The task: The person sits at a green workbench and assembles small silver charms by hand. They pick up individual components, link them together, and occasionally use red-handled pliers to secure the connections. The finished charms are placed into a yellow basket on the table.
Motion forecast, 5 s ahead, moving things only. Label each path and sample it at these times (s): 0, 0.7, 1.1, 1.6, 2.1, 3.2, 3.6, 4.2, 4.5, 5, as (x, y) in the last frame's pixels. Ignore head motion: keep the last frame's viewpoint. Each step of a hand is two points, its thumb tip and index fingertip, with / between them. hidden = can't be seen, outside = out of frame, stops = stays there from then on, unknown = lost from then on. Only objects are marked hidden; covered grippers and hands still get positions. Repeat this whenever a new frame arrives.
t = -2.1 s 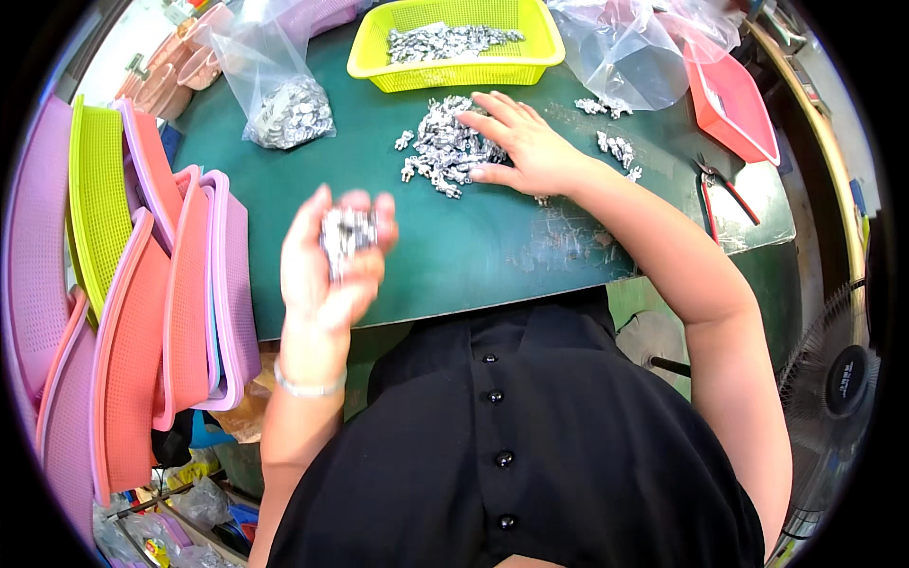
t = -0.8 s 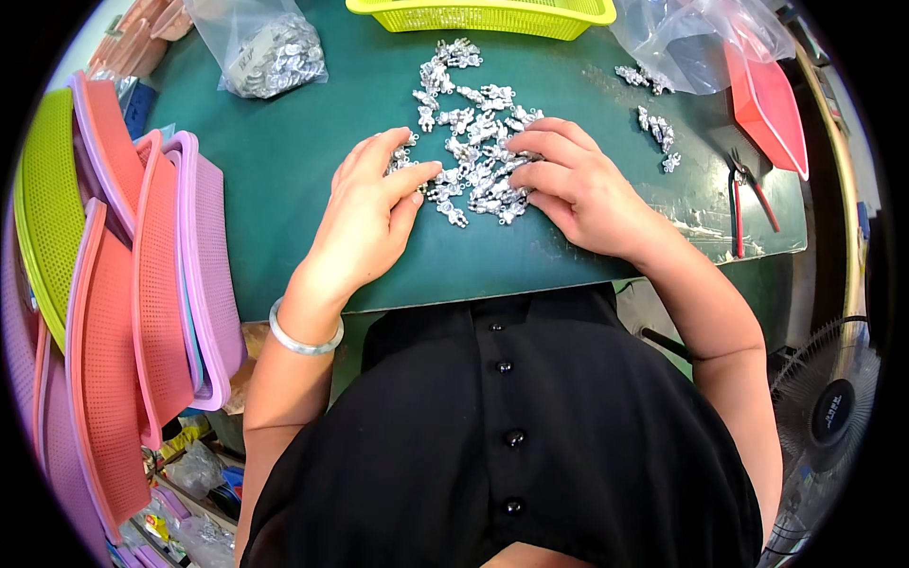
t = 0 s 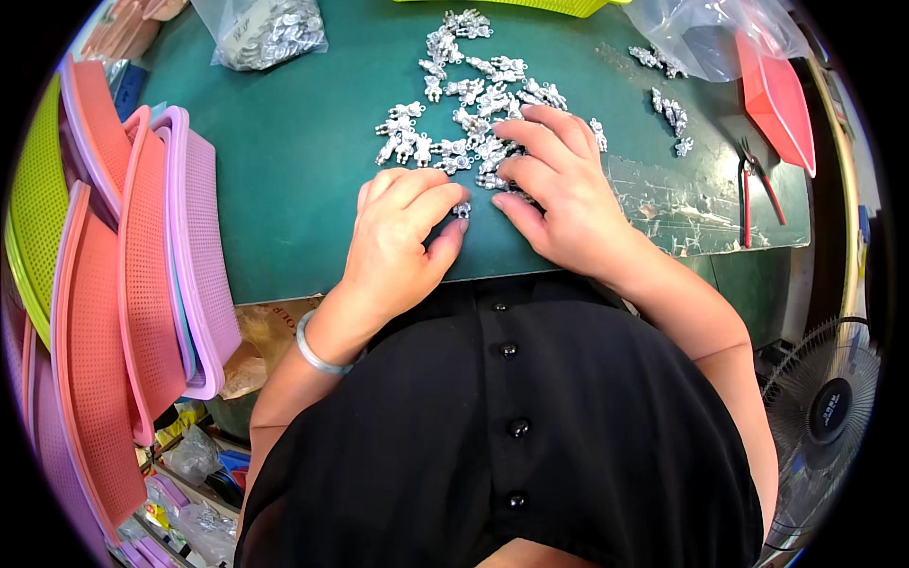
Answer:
small bunch of silver charms: (462, 210) (453, 212) (465, 216) (470, 225) (448, 222) (471, 212) (472, 234) (455, 218) stops
left hand: (452, 222)/(461, 196) (440, 233)/(456, 191) (441, 236)/(456, 189) (464, 241)/(476, 207) (444, 238)/(454, 199) (453, 224)/(468, 194) (454, 242)/(469, 218) (425, 213)/(441, 189) (427, 216)/(439, 194) (402, 206)/(416, 185)
right hand: (504, 200)/(506, 176) (512, 217)/(510, 190) (506, 215)/(496, 190) (513, 198)/(504, 167) (497, 198)/(495, 173) (521, 193)/(502, 180) (494, 178)/(470, 159) (491, 181)/(472, 174) (472, 157)/(470, 141) (473, 164)/(461, 159)

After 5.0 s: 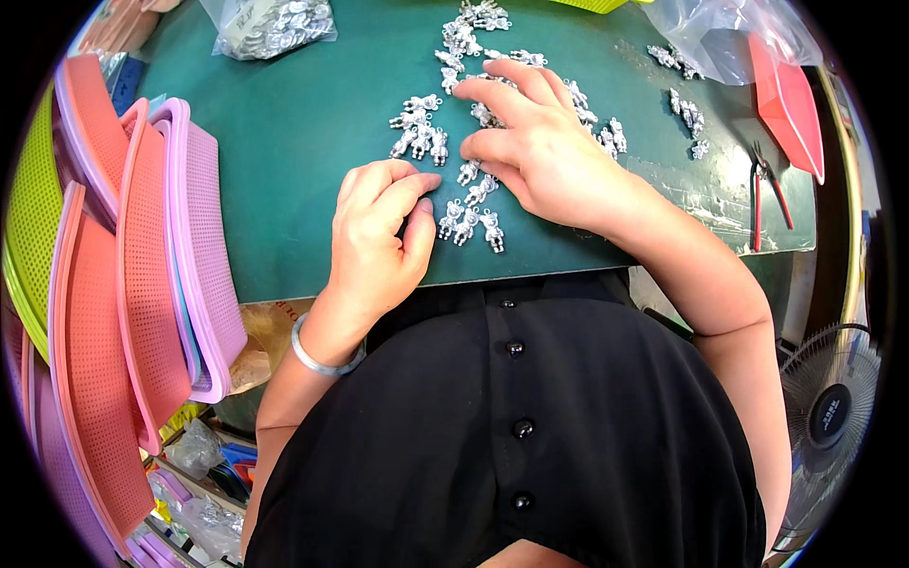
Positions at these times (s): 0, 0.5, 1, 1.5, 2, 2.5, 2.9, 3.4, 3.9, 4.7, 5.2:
small bunch of silver charms: (472, 217) (472, 217) (472, 217) (472, 217) (472, 217) (472, 217) (483, 218) (504, 213) (498, 200) (464, 176) (436, 20)
left hand: (415, 202)/(430, 181) (409, 192)/(419, 168) (413, 187)/(424, 165) (414, 194)/(429, 173) (409, 196)/(427, 170) (423, 210)/(431, 173) (484, 261)/(491, 184) (491, 231)/(493, 194) (487, 214)/(483, 196) (456, 181)/(453, 167) (422, 30)/(417, 38)
right hand: (489, 160)/(477, 154) (465, 129)/(438, 124) (455, 138)/(435, 131) (453, 144)/(437, 138) (450, 150)/(451, 140) (487, 144)/(462, 136) (573, 163)/(557, 149) (593, 195)/(584, 175) (549, 221)/(554, 166) (523, 163)/(506, 135) (518, 162)/(503, 133)

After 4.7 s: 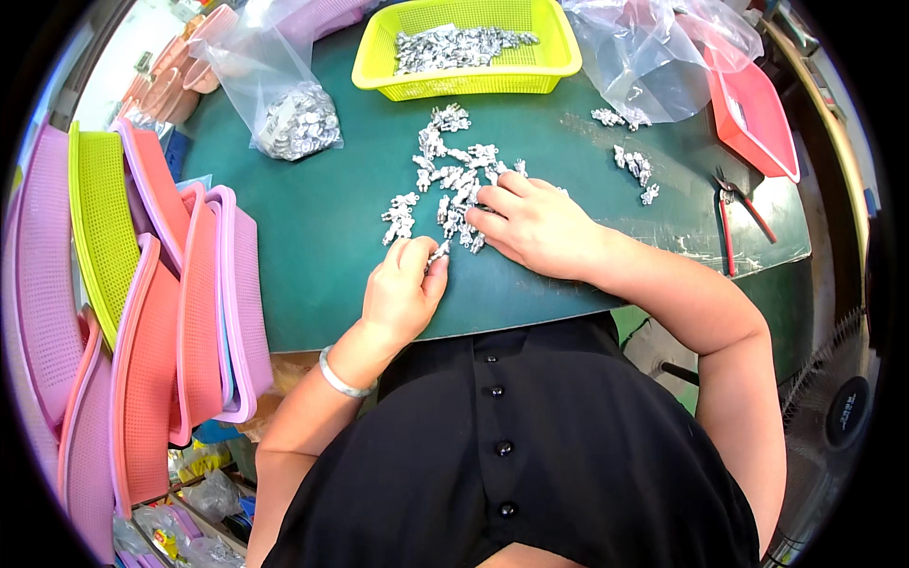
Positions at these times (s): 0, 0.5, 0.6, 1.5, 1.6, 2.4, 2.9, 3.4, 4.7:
small bunch of silver charms: (436, 254) (399, 140) (387, 91) hidden hidden hidden hidden hidden hidden
left hand: (439, 259)/(434, 248) (398, 142)/(396, 148) (390, 60)/(390, 70) (466, 262)/(473, 246) (475, 265)/(482, 245) (474, 288)/(475, 257) (474, 293)/(475, 260) (476, 296)/(476, 256) (481, 296)/(484, 276)
right hand: (492, 239)/(476, 218) (489, 239)/(473, 216) (490, 244)/(472, 215) (529, 250)/(526, 233) (525, 254)/(527, 239) (535, 267)/(529, 257) (531, 270)/(516, 260) (526, 271)/(509, 262) (509, 263)/(506, 254)

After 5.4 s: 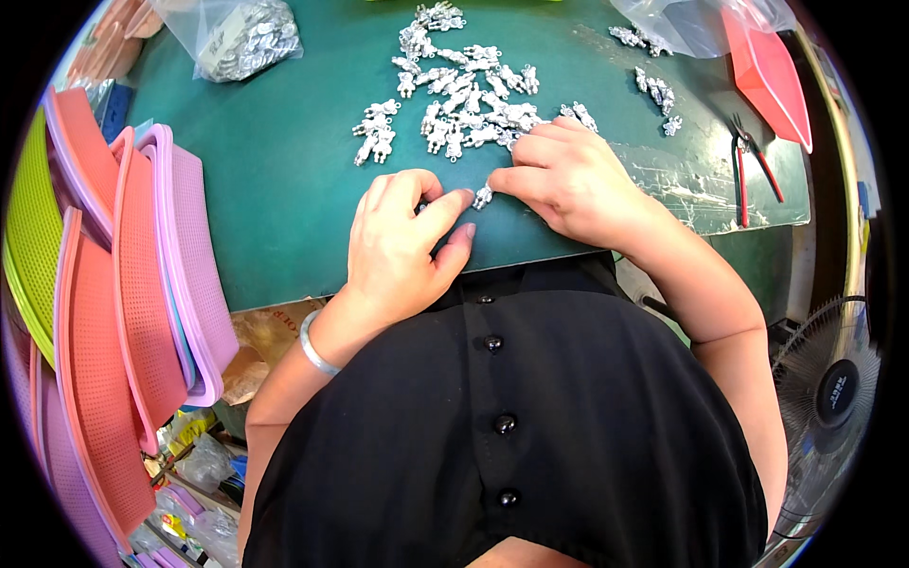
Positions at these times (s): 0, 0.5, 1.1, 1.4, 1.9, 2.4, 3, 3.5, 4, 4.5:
left hand: (455, 228)/(460, 197) (467, 214)/(470, 196) (456, 222)/(454, 187) (443, 227)/(442, 191) (455, 192)/(453, 155) (450, 186)/(442, 165) (439, 189)/(462, 175) (443, 201)/(457, 180) (441, 214)/(442, 168) (454, 221)/(453, 177)
right hand: (518, 194)/(502, 186) (510, 194)/(505, 184) (498, 183)/(490, 172) (506, 197)/(497, 184) (504, 166)/(494, 154) (511, 174)/(508, 169) (532, 198)/(523, 188) (538, 206)/(532, 200) (537, 207)/(521, 195) (543, 184)/(515, 162)

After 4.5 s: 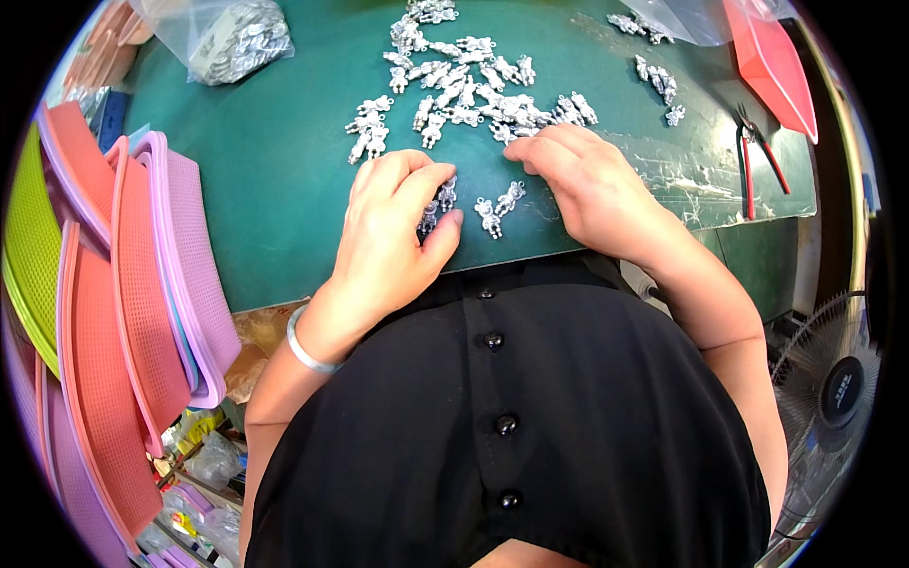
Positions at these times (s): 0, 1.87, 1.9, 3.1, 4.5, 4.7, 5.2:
batch of silver bear charms: (435, 209) (456, 220) (456, 220) (479, 210) stops
left hand: (452, 217)/(449, 172) (478, 220)/(473, 194) (477, 220)/(475, 191) (486, 221)/(499, 168) (500, 209)/(508, 156) unknown
right hand: (542, 177)/(513, 155) (529, 206)/(520, 166) (530, 206)/(521, 166) (543, 175)/(542, 163) (551, 165)/(553, 150) (545, 177)/(551, 164) (566, 196)/(554, 175)

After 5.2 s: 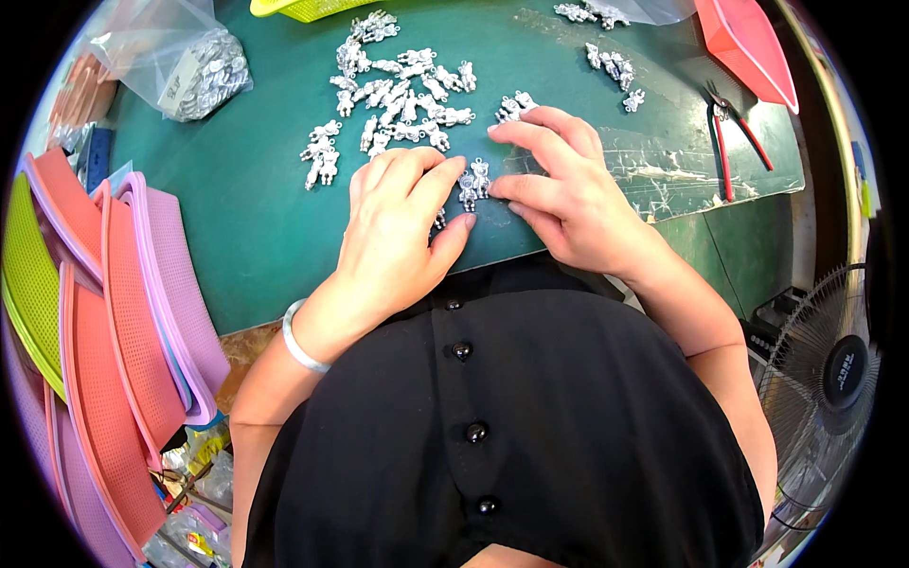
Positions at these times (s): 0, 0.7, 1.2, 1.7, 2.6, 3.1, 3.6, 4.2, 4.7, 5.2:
pile of silver charms: (401, 92) (401, 92) (401, 92) (401, 92) (401, 92) (401, 92) (401, 92) (401, 92) (401, 92) (364, 82)
batch of silver bear charms: (440, 217) (434, 199) (432, 199) (431, 198) (399, 227) (390, 228) (372, 230) (378, 280) (333, 283) (282, 287)
left hand: (459, 220)/(460, 167) (443, 229)/(459, 204) (466, 225)/(475, 197) (437, 199)/(446, 174) (314, 237)/(314, 208) (330, 275)/(336, 272) (365, 244)/(410, 226) (372, 244)/(402, 228) (381, 277)/(405, 272) (253, 264)/(278, 242)
right hand: (522, 199)/(505, 179) (513, 184)/(484, 140) (507, 191)/(484, 142) (511, 193)/(487, 143) (512, 186)/(485, 147) (449, 263)/(409, 200) (391, 279)/(331, 240) (406, 323)/(376, 318) (384, 366)/(370, 361) (380, 140)/(360, 100)

